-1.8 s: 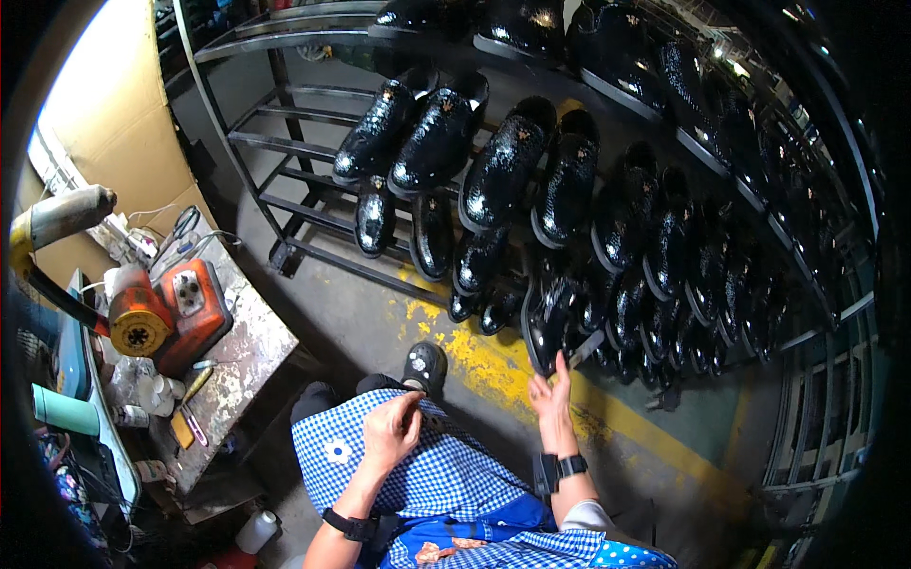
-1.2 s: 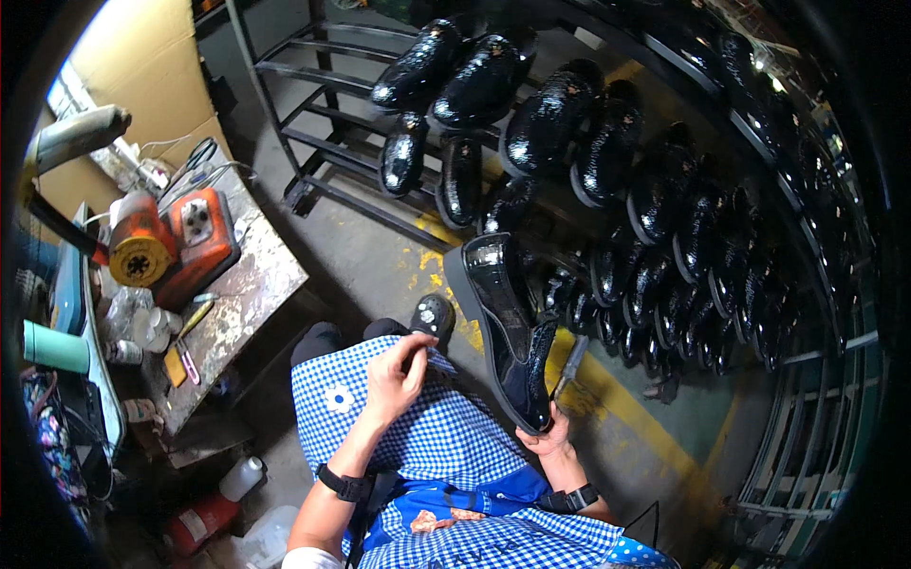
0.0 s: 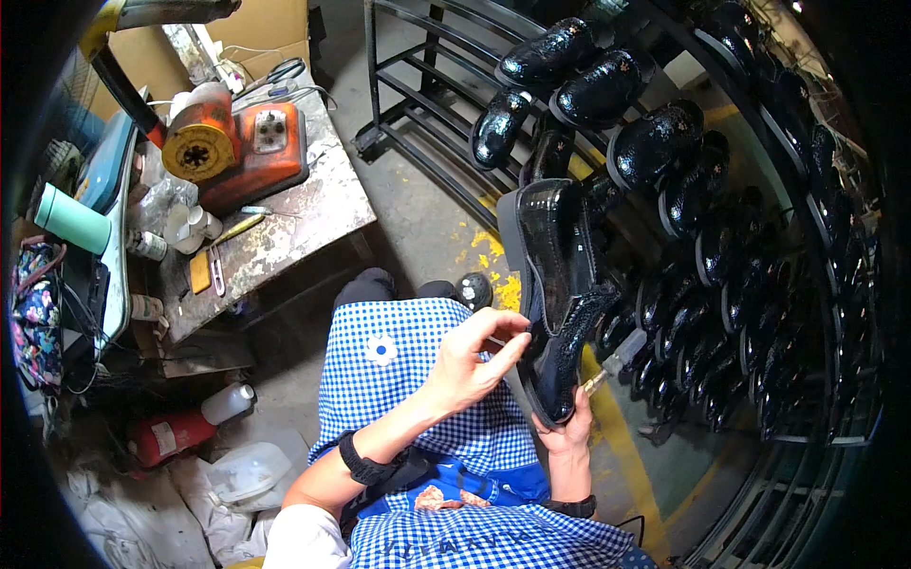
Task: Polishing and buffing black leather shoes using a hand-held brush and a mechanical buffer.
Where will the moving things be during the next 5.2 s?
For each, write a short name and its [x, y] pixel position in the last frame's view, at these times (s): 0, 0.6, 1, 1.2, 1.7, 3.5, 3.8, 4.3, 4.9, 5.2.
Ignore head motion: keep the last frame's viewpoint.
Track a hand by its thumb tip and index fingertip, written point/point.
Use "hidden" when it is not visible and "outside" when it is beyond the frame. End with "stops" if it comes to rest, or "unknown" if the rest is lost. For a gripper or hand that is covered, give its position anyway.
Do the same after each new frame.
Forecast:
wooden-handled brush: [615, 361] [623, 386] [630, 375] [633, 345] [518, 163] [652, 398] [640, 288] [666, 333] [623, 398] [601, 375]
glossy black loafer: [555, 299] [541, 298] [556, 291] [551, 269] [398, 135] [628, 330] [633, 269] [623, 253] stops
glossy black loafer: [656, 299] [656, 299] [656, 299] [656, 299] [656, 299] [656, 299] [656, 299] [653, 299] [609, 337] [569, 325]
left hand: [522, 341]/[521, 324] [507, 330]/[506, 326] [526, 376]/[523, 373] [468, 330]/[472, 340] [408, 303]/[404, 302] [369, 304]/[377, 309] [382, 296]/[389, 300] [383, 292]/[388, 296] [386, 296]/[389, 298] [386, 297]/[397, 295]
right hand: [586, 387]/[551, 373] [555, 397]/[567, 351] [564, 388]/[569, 352] [572, 354]/[573, 330] [459, 192]/[455, 199] [608, 386]/[611, 378] [620, 278]/[629, 283] [657, 309]/[640, 322] [602, 408]/[581, 401] [591, 403]/[569, 391]

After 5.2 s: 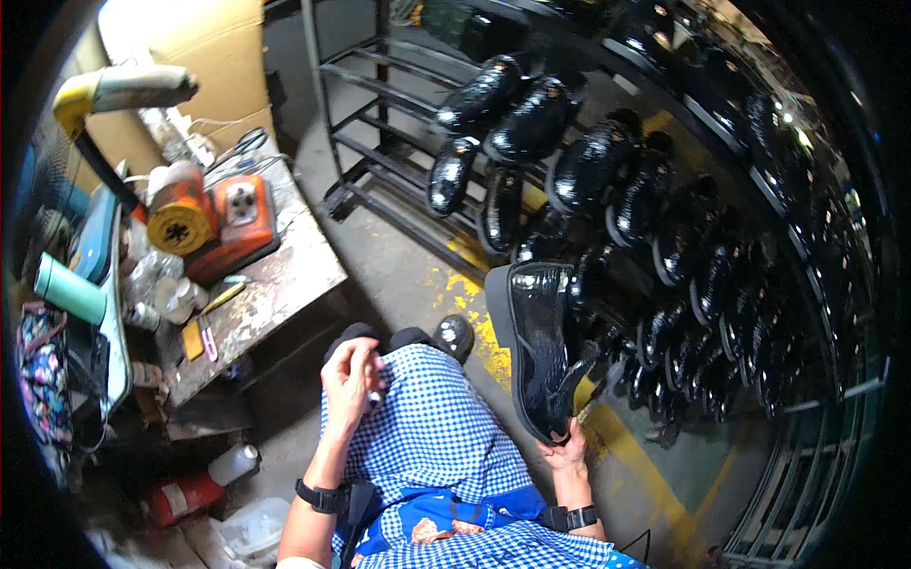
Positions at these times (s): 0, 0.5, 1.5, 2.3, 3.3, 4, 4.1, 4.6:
wooden-handled brush: [585, 390] [597, 390] [627, 391] [639, 314] [628, 428] [585, 376] [581, 371] [583, 363]
glossy black loafer: [542, 349] [406, 412] [556, 343] [627, 297] [624, 304] stops
glossy black loafer: [659, 333] [659, 333] [659, 333] [659, 333] [634, 368] [463, 380] [445, 385] [404, 396]
left hand: [362, 346]/[373, 343] [401, 417]/[378, 343] [436, 375]/[447, 358] [447, 390]/[456, 380] [447, 392]/[457, 382] [360, 345]/[375, 321] [352, 349]/[374, 336] [439, 413]/[426, 392]
right hand: [579, 419]/[556, 411] [557, 423]/[573, 379] [587, 407]/[588, 406] [622, 319]/[608, 330] [615, 439]/[591, 430] [547, 420]/[534, 409] [542, 416]/[531, 399] [540, 410]/[534, 399]

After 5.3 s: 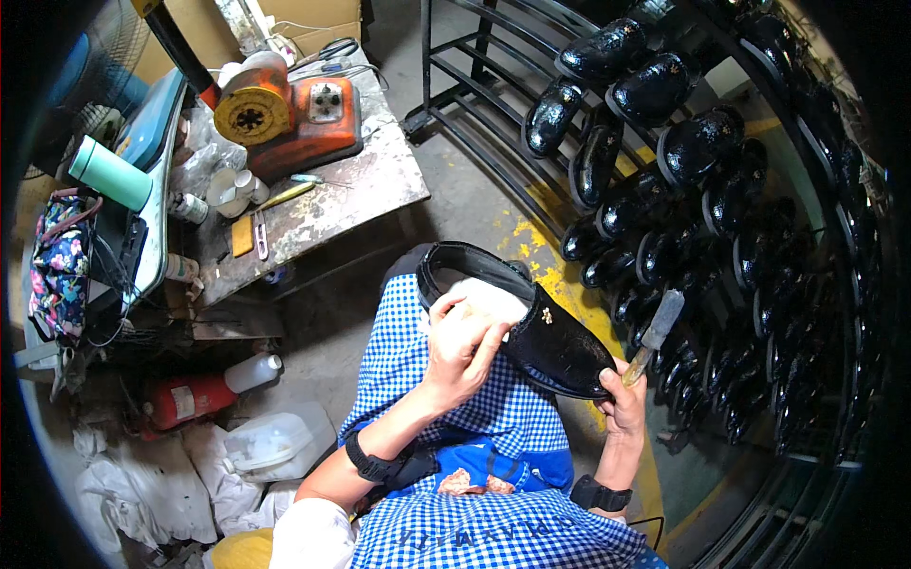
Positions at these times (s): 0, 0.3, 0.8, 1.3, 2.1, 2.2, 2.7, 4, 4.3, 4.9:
wooden-handled brush: [653, 336] [650, 337] [637, 342] [641, 334] [617, 279] [569, 325] [513, 353] [532, 359] [523, 359] [519, 361]
glossy black loafer: [521, 323] [522, 324] [513, 325] [498, 330] [477, 304] stops
left hand: [504, 324]/[510, 322] [516, 324]/[507, 333] [513, 336]/[504, 342] [507, 343]/[486, 348] [489, 285]/[515, 287] [472, 280]/[508, 280] [470, 265]/[519, 273] [467, 265]/[518, 273] [467, 259]/[517, 268] [438, 251]/[525, 267]
right hand: [603, 375]/[597, 357] [597, 376]/[594, 357] [588, 379]/[589, 353] [583, 373]/[582, 346] [610, 325]/[621, 303] [576, 370]/[583, 342] [536, 386]/[539, 366] [552, 391]/[552, 374] [548, 385]/[547, 369] [544, 383]/[542, 368]

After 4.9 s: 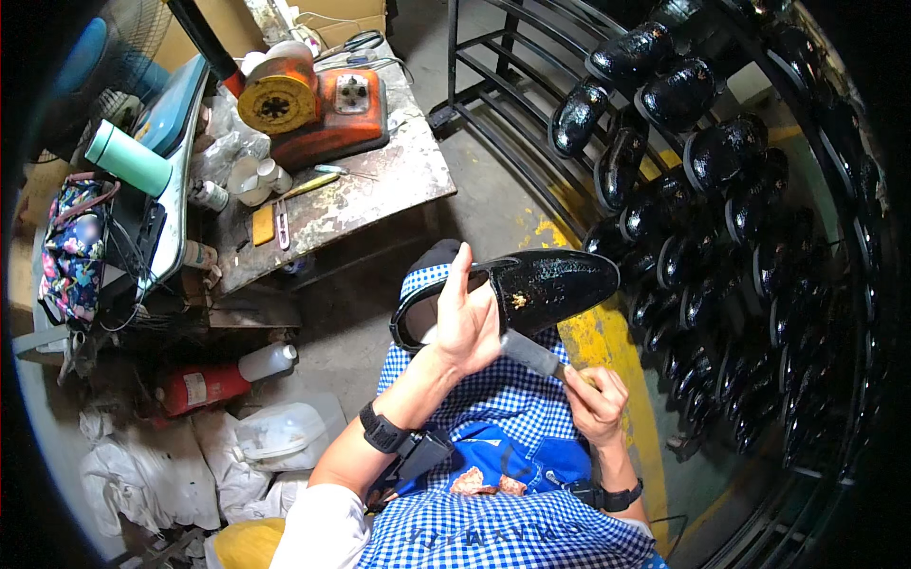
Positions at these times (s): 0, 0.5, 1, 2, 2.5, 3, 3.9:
wooden-handled brush: [539, 358] [522, 348] [556, 355] [658, 339] [676, 426] [730, 390] [706, 436]
glossy black loafer: [507, 297] [507, 294] [508, 293] [517, 353] [631, 352] [726, 358] [720, 334]
glossy black loafer: [727, 374] [727, 374] [727, 374] [727, 374] [727, 374] [727, 374] [714, 392]
left hand: [465, 246]/[551, 265] [457, 239]/[552, 262] [459, 237]/[554, 259] [533, 403]/[555, 385] [610, 372]/[624, 357] [568, 346]/[574, 343] [565, 336]/[571, 337]
right hand: [564, 382]/[562, 367] [547, 372]/[548, 358] [568, 385]/[571, 370] [622, 359]/[633, 326] [630, 425]/[641, 403] [720, 371]/[709, 377] [705, 425]/[692, 417]

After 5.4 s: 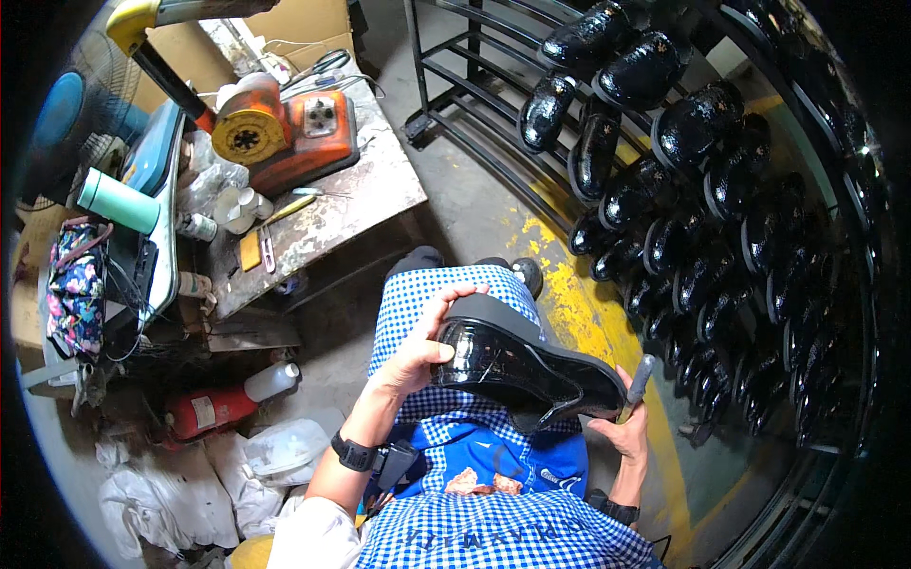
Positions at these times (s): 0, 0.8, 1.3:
left hand: [451, 352]/[475, 287] [473, 362]/[465, 287] [475, 366]/[483, 321]

